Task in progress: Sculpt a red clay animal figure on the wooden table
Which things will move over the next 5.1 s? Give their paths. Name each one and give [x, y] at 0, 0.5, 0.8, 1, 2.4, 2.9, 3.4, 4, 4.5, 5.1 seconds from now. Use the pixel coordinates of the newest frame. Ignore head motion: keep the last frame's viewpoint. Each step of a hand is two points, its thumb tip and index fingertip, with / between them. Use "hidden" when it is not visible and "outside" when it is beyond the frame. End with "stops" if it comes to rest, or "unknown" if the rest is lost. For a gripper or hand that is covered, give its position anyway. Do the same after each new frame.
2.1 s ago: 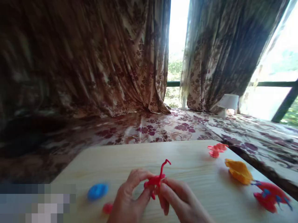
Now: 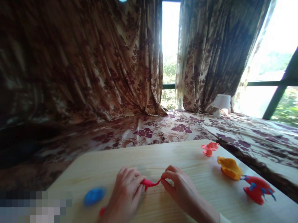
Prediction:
red clay animal figure: [145, 183] [130, 182] stops
left hand: [140, 184]/[147, 182] [159, 184]/[161, 186] [157, 182]/[159, 187] [156, 182]/[159, 188] [160, 184]/[160, 188] [159, 184]/[159, 187] [159, 185]/[162, 185] [158, 184]/[160, 189] stops
right hand: [163, 180]/[161, 183] [167, 181]/[162, 184] [167, 180]/[162, 182] [167, 179]/[164, 180] [165, 182]/[164, 193] [167, 182]/[164, 188] [166, 181]/[165, 189] [168, 181]/[164, 185] [166, 178]/[168, 190] [167, 181]/[163, 184]

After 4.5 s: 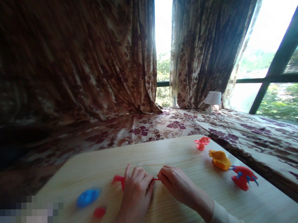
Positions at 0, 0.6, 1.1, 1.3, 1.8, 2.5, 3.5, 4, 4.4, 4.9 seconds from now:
left hand: [151, 179]/[154, 183] [152, 181]/[155, 184] [151, 180]/[154, 183] [151, 180]/[153, 184] [149, 183]/[150, 187] [147, 181]/[150, 185] [149, 181]/[150, 185] [154, 182]/[156, 177] [152, 178]/[155, 182] [154, 177]/[155, 182]
right hand: [160, 173]/[162, 185] [162, 176]/[157, 180] [161, 174]/[160, 183] [158, 180]/[154, 175] [156, 184]/[153, 183] [160, 177]/[155, 177] [158, 181]/[154, 179] [162, 182]/[159, 184] [164, 177]/[159, 174] [161, 176]/[158, 178]

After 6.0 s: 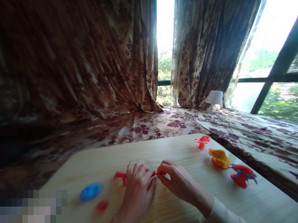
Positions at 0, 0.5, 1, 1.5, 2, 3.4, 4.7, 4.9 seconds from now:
red clay animal figure: [124, 177] [121, 176] [121, 175] [121, 175] [120, 175] [142, 174] [124, 178] [123, 178]
left hand: [154, 176]/[157, 176] [150, 176]/[151, 180] [148, 177]/[151, 179] [148, 176]/[151, 180] [149, 175]/[151, 180] [146, 174]/[149, 168] [149, 171]/[153, 175] [150, 171]/[153, 174]
right hand: [161, 175]/[159, 179] [159, 178]/[154, 172] [156, 173]/[155, 178] [157, 178]/[155, 175] [155, 173]/[155, 180] [164, 173]/[162, 178] [160, 176]/[157, 174] [158, 172]/[157, 174]

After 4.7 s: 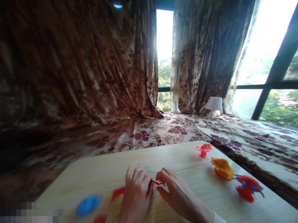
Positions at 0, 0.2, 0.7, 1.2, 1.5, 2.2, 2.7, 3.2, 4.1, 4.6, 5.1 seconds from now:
red clay animal figure: [123, 190] [123, 190] [123, 190] [123, 191] [123, 191] [124, 191] [124, 192] [124, 192] [124, 191] [137, 186] [145, 184]
left hand: [150, 182]/[154, 186] [151, 182]/[154, 185] [151, 183]/[155, 186] [151, 183]/[154, 186] [151, 183]/[155, 186] [153, 184]/[157, 181] [152, 184]/[157, 186] [153, 184]/[156, 187] [152, 184]/[157, 185] [133, 179]/[138, 175] [143, 186]/[147, 186]
right hand: [162, 188]/[158, 185] [159, 183]/[158, 186] [159, 180]/[162, 191] [158, 179]/[161, 191] [165, 174]/[163, 181] [161, 182]/[160, 189] [163, 179]/[164, 190] [161, 187]/[159, 191] [166, 185]/[161, 185] [159, 185]/[151, 180] [159, 182]/[154, 172]

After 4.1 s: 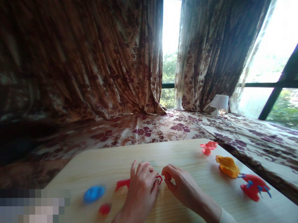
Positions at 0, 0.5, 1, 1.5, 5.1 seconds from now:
red clay animal figure: [128, 183] [141, 179] [149, 177] [149, 178] hidden
left hand: [156, 178]/[160, 178] [137, 171]/[141, 168] [147, 179]/[150, 179] [148, 179]/[151, 169] unknown
right hand: [169, 180]/[164, 179] [162, 179]/[155, 174] [162, 176]/[158, 166] [159, 175]/[155, 176] unknown

